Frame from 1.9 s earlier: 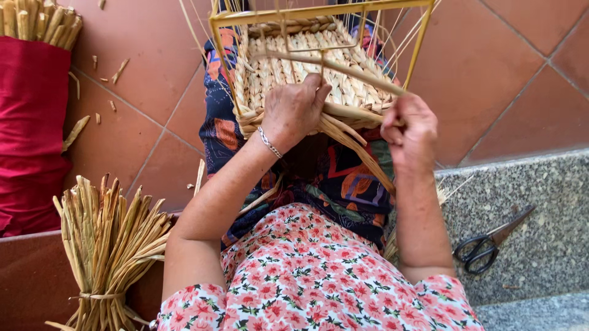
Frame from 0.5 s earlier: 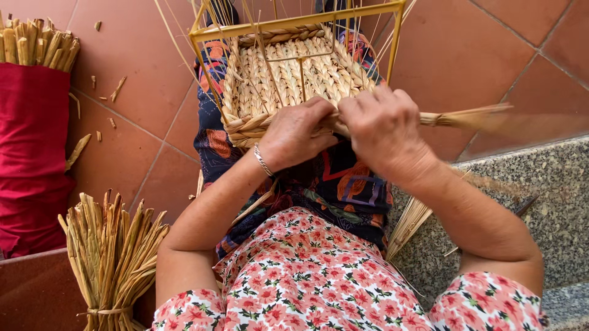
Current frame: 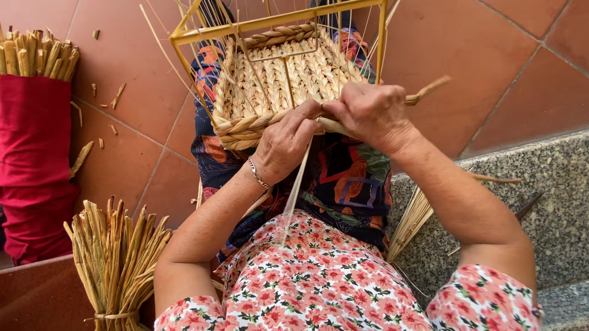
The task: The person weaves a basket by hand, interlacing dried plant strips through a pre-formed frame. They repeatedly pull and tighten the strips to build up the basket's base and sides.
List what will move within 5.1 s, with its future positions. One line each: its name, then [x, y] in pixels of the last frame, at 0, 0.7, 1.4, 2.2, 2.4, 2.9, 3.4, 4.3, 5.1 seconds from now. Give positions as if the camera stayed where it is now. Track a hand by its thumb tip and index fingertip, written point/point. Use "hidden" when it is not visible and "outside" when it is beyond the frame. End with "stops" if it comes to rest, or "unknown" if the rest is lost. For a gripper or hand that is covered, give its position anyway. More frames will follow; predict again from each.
woven basket with yellow wire frame: [283, 81] [281, 80] [277, 85] [278, 89] [276, 87] [278, 87] [273, 85] [292, 91] [286, 97]
thick dried weaving strip: [419, 94] [450, 147] [498, 116] [431, 95] [468, 99] [438, 135] [524, 116] [398, 140] [398, 140]
left hand: [316, 125]/[313, 120] [323, 101]/[320, 93] [338, 135]/[332, 119] [335, 119]/[336, 107] [330, 127]/[327, 123] [335, 99]/[330, 86] [352, 133]/[351, 113] [327, 151]/[323, 147] [306, 148]/[307, 144]
right hand: [319, 110]/[349, 108] [354, 140]/[357, 115] [366, 104]/[374, 104] [375, 107]/[381, 100] [344, 110]/[371, 105] [373, 133]/[378, 117] [387, 107]/[392, 100] [377, 97]/[391, 91] [409, 141]/[419, 140]

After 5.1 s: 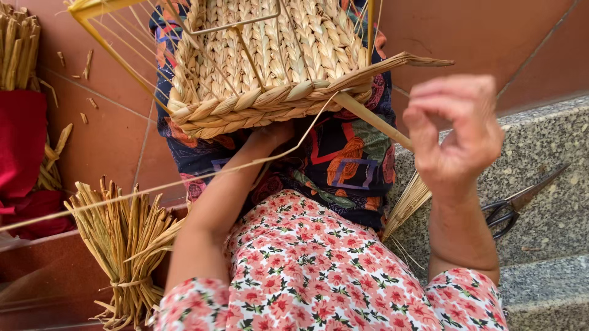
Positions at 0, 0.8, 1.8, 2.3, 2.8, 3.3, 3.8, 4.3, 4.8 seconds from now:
woven basket with yellow wire frame: [267, 57] [257, 45] [248, 37] [250, 41] [250, 43] [256, 34] [223, 14] outside outside
thick dried weaving strip: [377, 122] [407, 142] [413, 170] outside outside outside outside [231, 21] [244, 27]
left hand: [295, 116]/[296, 111] [325, 96]/[322, 72] [331, 59]/[321, 48] [335, 75]/[341, 41] [343, 61]/[342, 47] [379, 46]/[349, 58] [345, 7]/[316, 23] [168, 36]/[166, 44] [203, 54]/[187, 47]
right hand: [401, 110]/[414, 108] outside/[557, 113] [353, 71]/[371, 55] [372, 52]/[373, 42] [365, 49]/[360, 3] [438, 12]/[417, 30] [456, 33]/[440, 26] [424, 0]/outside [316, 73]/[314, 82]

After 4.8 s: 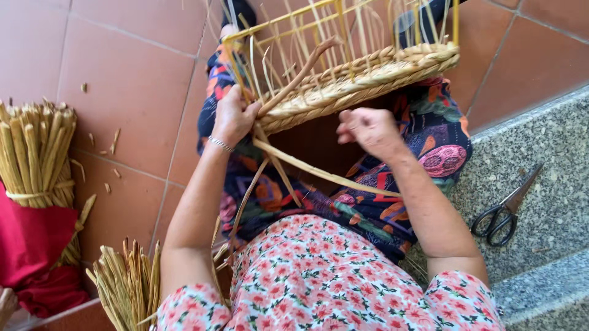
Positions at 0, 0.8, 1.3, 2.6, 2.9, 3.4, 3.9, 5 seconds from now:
woven basket with yellow wire frame: [345, 69] [332, 70] [336, 72] [340, 65] [336, 69] [332, 73] [336, 68] [349, 87]
thick dried weaving strip: [296, 81] [413, 90] [431, 81] [413, 90] [393, 129] [403, 147] [348, 169] [350, 185]
left hand: [256, 102]/[246, 97] [271, 98]/[264, 79] [266, 114]/[273, 98] [275, 126]/[272, 121] [277, 107]/[271, 102] [280, 105]/[283, 97] [304, 125]/[290, 116] [300, 97]/[294, 89]
right hand: [345, 118]/[343, 125] [306, 101]/[321, 98] [305, 89]/[309, 87] [289, 111]/[305, 97] [294, 116]/[306, 106] [288, 122]/[291, 112] [317, 82]/[324, 92] [332, 115]/[340, 119]

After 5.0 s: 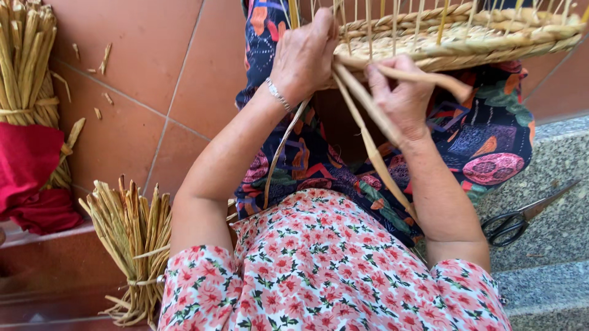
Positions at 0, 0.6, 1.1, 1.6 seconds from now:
woven basket with yellow wire frame: [442, 32] [422, 43] stops
slender dried plant strip: [279, 152] [302, 118] [391, 104] [509, 144]
left hand: [333, 39]/[328, 26] [295, 74]/[294, 57] [327, 117]/[324, 109] [362, 148]/[381, 112]
right hand: [369, 67]/[378, 73] [317, 127]/[319, 120] [390, 131]/[385, 109] [480, 132]/[482, 122]

